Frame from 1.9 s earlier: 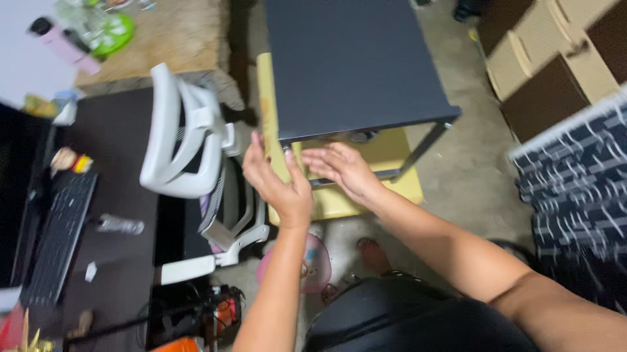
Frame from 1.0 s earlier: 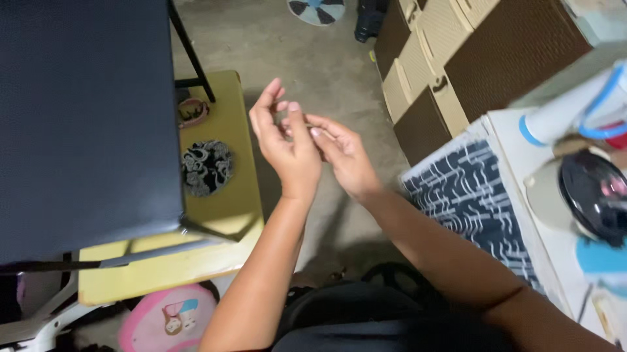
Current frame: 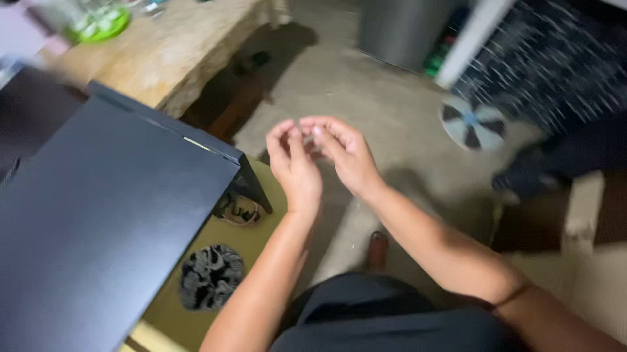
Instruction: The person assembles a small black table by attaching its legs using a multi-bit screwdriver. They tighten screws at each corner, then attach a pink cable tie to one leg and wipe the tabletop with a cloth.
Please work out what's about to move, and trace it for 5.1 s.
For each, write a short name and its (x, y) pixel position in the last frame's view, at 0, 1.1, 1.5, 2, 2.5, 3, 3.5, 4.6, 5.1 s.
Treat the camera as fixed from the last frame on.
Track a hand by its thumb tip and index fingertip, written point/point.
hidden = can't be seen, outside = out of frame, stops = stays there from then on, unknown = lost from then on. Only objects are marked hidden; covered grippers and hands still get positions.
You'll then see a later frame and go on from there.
left hand: (295, 133)/(293, 126) (101, 70)/(85, 68) (94, 84)/(91, 85) (99, 95)/(91, 104) (94, 82)/(91, 91) (90, 70)/(84, 74) (92, 62)/(88, 69) (77, 47)/(75, 51) (79, 61)/(72, 63)
right hand: (317, 131)/(303, 125) (137, 0)/(127, 6) (93, 0)/outside (85, 18)/(58, 10) (81, 3)/outside (88, 9)/(61, 3) (90, 6)/(64, 2) (94, 13)/(81, 7) (100, 14)/(91, 12)

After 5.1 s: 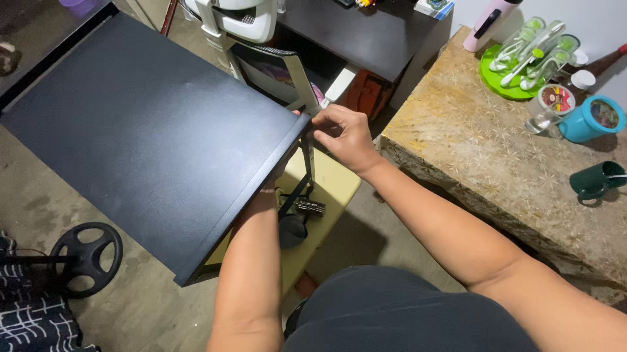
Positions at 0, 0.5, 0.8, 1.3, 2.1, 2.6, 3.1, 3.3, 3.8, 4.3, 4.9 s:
left hand: (277, 118)/(282, 109) (279, 121)/(284, 111) (269, 137)/(269, 133) (277, 114)/(283, 111) (274, 84)/(291, 99) (266, 83)/(291, 97) (243, 103)/(262, 107) (241, 103)/(263, 107) (244, 103)/(264, 110) (240, 103)/(262, 111) (239, 106)/(263, 109)
right hand: (315, 133)/(316, 124) (313, 134)/(313, 124) (312, 138)/(309, 116) (291, 84)/(282, 80) (294, 68)/(294, 78) (296, 98)/(300, 94) (272, 106)/(273, 101) (269, 107)/(269, 98) (271, 107)/(272, 100) (266, 108)/(272, 101) (271, 105)/(271, 102)

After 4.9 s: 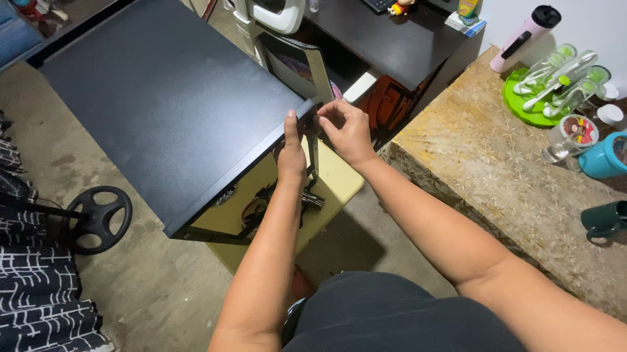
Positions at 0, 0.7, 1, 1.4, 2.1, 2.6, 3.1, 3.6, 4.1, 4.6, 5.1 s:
folding multi-bit screwdriver: (312, 200) (312, 200) (312, 200) (312, 200) (312, 200) (312, 194) (309, 216) (194, 231) (181, 229) (166, 229) (177, 231)
left hand: (290, 116)/(307, 119) (282, 143)/(289, 151) (257, 216)/(256, 215) (213, 238)/(215, 234) (284, 243)/(284, 227) (292, 235)/(296, 226) (210, 231)/(197, 209) (175, 192)/(171, 183) (178, 197)/(170, 189) (182, 201)/(174, 193) (180, 202)/(173, 193)
right hand: (320, 118)/(321, 115) (305, 143)/(302, 144) (267, 213)/(268, 211) (269, 227)/(271, 221) (318, 203)/(324, 194) (317, 206)/(321, 188) (317, 221)/(314, 215) (205, 230)/(219, 218) (195, 226)/(212, 212) (181, 228)/(200, 210) (194, 217)/(206, 207)

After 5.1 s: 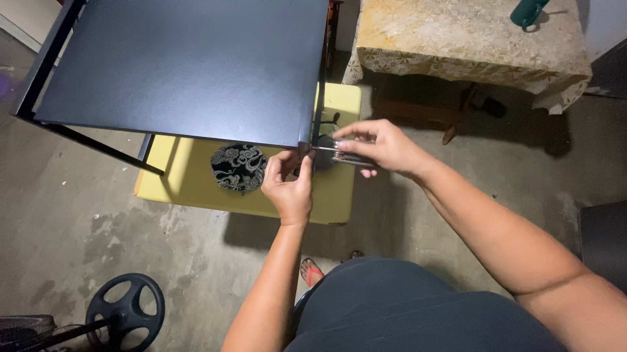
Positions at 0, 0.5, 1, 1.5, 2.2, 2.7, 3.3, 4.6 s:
folding multi-bit screwdriver: (355, 154) (349, 167) (353, 171) (352, 176) (363, 180) (355, 182) (343, 179) (337, 179)
left hand: (306, 158)/(295, 154) (300, 153)/(298, 155) (297, 152)/(298, 157) (338, 167)/(338, 163) (345, 155)/(350, 158) (350, 155)/(353, 155) (295, 154)/(298, 151) (296, 153)/(297, 151)
right hand: (342, 149)/(337, 143) (353, 175)/(351, 142) (358, 144)/(353, 136) (366, 132)/(357, 144) (359, 153)/(351, 146) (362, 168)/(360, 148) (357, 161)/(351, 153) (349, 152)/(350, 150)

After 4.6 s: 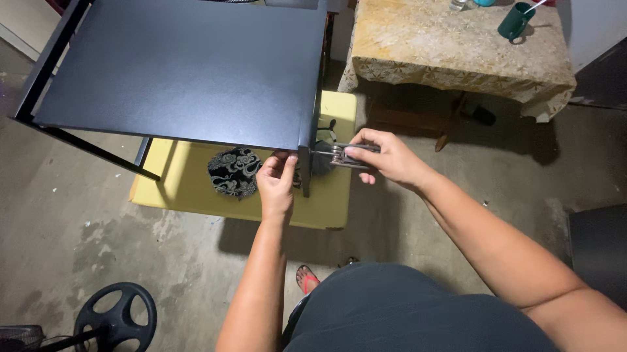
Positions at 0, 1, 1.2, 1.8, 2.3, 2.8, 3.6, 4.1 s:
right hand: (347, 153)/(347, 151) (351, 188)/(343, 153) (355, 176)/(347, 149) (345, 171)/(348, 155) (349, 181)/(347, 151) (346, 168)/(345, 152) (355, 145)/(347, 163) (345, 165)/(342, 164)

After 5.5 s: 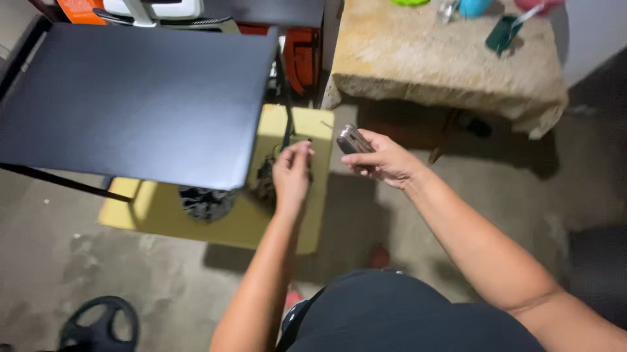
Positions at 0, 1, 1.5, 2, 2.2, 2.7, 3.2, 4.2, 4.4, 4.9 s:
folding multi-bit screwdriver: (355, 145) (340, 47) (329, 44) (330, 46) (330, 45) (326, 53) (331, 51) (327, 46) (327, 62) (327, 52)
left hand: (304, 147)/(309, 144) (257, 83)/(248, 86) (261, 93)/(247, 96) (265, 73)/(250, 78) (263, 77)/(247, 82) (269, 71)/(253, 77) (270, 71)/(253, 80) (273, 117)/(270, 94) (274, 115)/(271, 87) (275, 118)/(269, 98)
right hand: (347, 160)/(347, 146) (330, 61)/(330, 42) (325, 57)/(326, 36) (326, 59)/(326, 38) (326, 56)/(326, 35) (323, 64)/(324, 51) (323, 41)/(328, 55) (322, 47)/(324, 52) (318, 44)/(319, 66) (317, 35)/(315, 61)

